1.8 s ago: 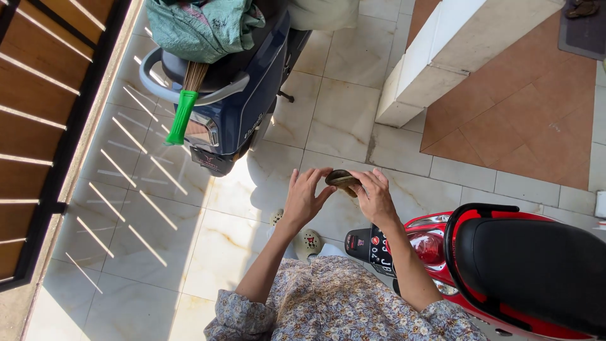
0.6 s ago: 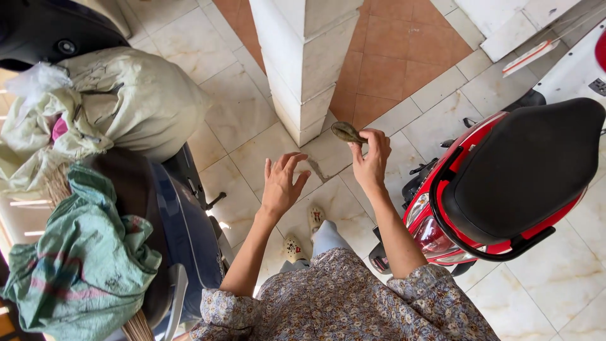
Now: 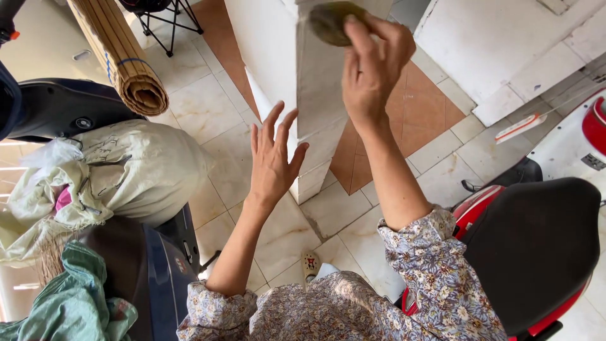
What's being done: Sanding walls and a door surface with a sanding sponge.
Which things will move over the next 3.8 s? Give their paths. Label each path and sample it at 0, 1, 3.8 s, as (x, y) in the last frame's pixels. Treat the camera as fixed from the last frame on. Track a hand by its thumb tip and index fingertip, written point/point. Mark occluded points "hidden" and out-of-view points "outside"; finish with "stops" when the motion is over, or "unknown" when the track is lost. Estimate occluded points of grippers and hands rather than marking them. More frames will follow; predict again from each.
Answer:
olive green sanding sponge: (335, 23) outside hidden
left hand: (304, 145)/(293, 109) (310, 115)/(290, 61) outside
right hand: (355, 39)/(351, 20) outside unknown

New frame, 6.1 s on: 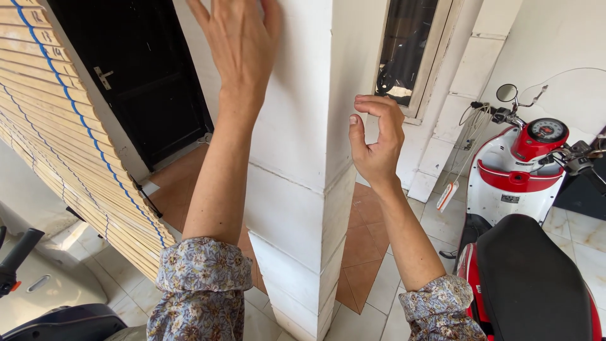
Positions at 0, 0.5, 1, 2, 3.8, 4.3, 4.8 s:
olive green sanding sponge: hidden hidden outside outside hidden (335, 122) (343, 175)
right hand: (355, 116)/(358, 108) (336, 117)/(341, 110) (313, 134)/(316, 116) (342, 153)/(349, 134) (370, 53)/(379, 48) (345, 131)/(335, 135) (353, 178)/(346, 183)

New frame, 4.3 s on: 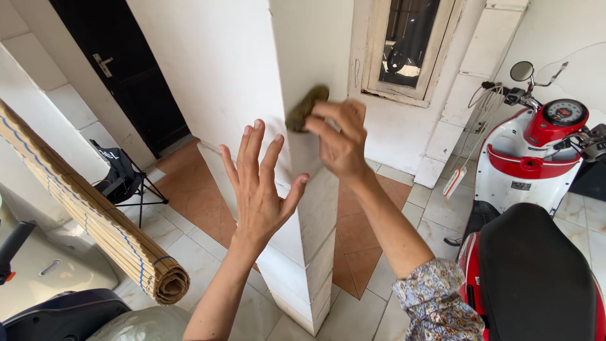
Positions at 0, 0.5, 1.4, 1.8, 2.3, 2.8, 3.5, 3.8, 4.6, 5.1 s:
olive green sanding sponge: (307, 108) (322, 165) (326, 87) (328, 45) (327, 138) (346, 139) outside (338, 9) (335, 148) (285, 151)
left hand: (306, 172)/(279, 137) (327, 201)/(293, 160) (320, 166)/(297, 126) (322, 175)/(301, 137) (323, 192)/(304, 156) (326, 196)/(308, 160) (312, 167)/(295, 130) (319, 169)/(304, 133) (321, 191)/(298, 158) (278, 193)/(255, 167)
right hand: (319, 117)/(306, 122) (333, 167)/(325, 174) outside (348, 60)/(326, 56) (341, 145)/(327, 147) (363, 140)/(353, 130) outside (362, 21)/(343, 11) (349, 154)/(339, 149) (297, 156)/(287, 148)

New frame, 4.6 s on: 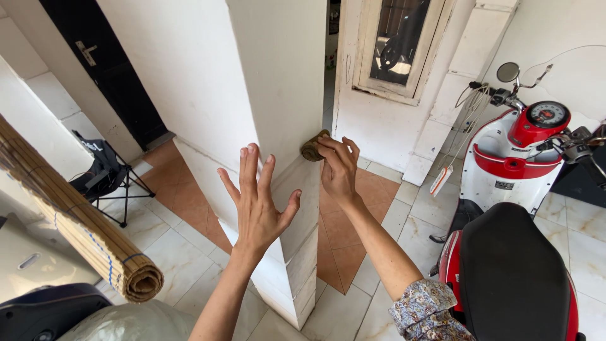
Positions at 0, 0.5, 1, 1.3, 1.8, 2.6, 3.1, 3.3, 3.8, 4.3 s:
olive green sanding sponge: (314, 146) (256, 149) (239, 133) (199, 0) outside (191, 52) outside (184, 11) (220, 127) (199, 94)
left hand: (296, 190)/(270, 156) (251, 191)/(224, 165) (235, 148)/(227, 128) (221, 56)/(192, 17) (198, 4)/outside (200, 84)/(186, 57) outside (182, 40)/(183, 17) (218, 144)/(218, 132) (203, 117)/(199, 108)
right hand: (329, 152)/(317, 147) (269, 154)/(257, 146) (252, 155)/(269, 152) (297, 139)/(300, 139) (321, 140)/(322, 140) (290, 164)/(289, 165) (293, 156)/(293, 155) (272, 162)/(275, 145) (248, 172)/(260, 137) (251, 172)/(265, 139)

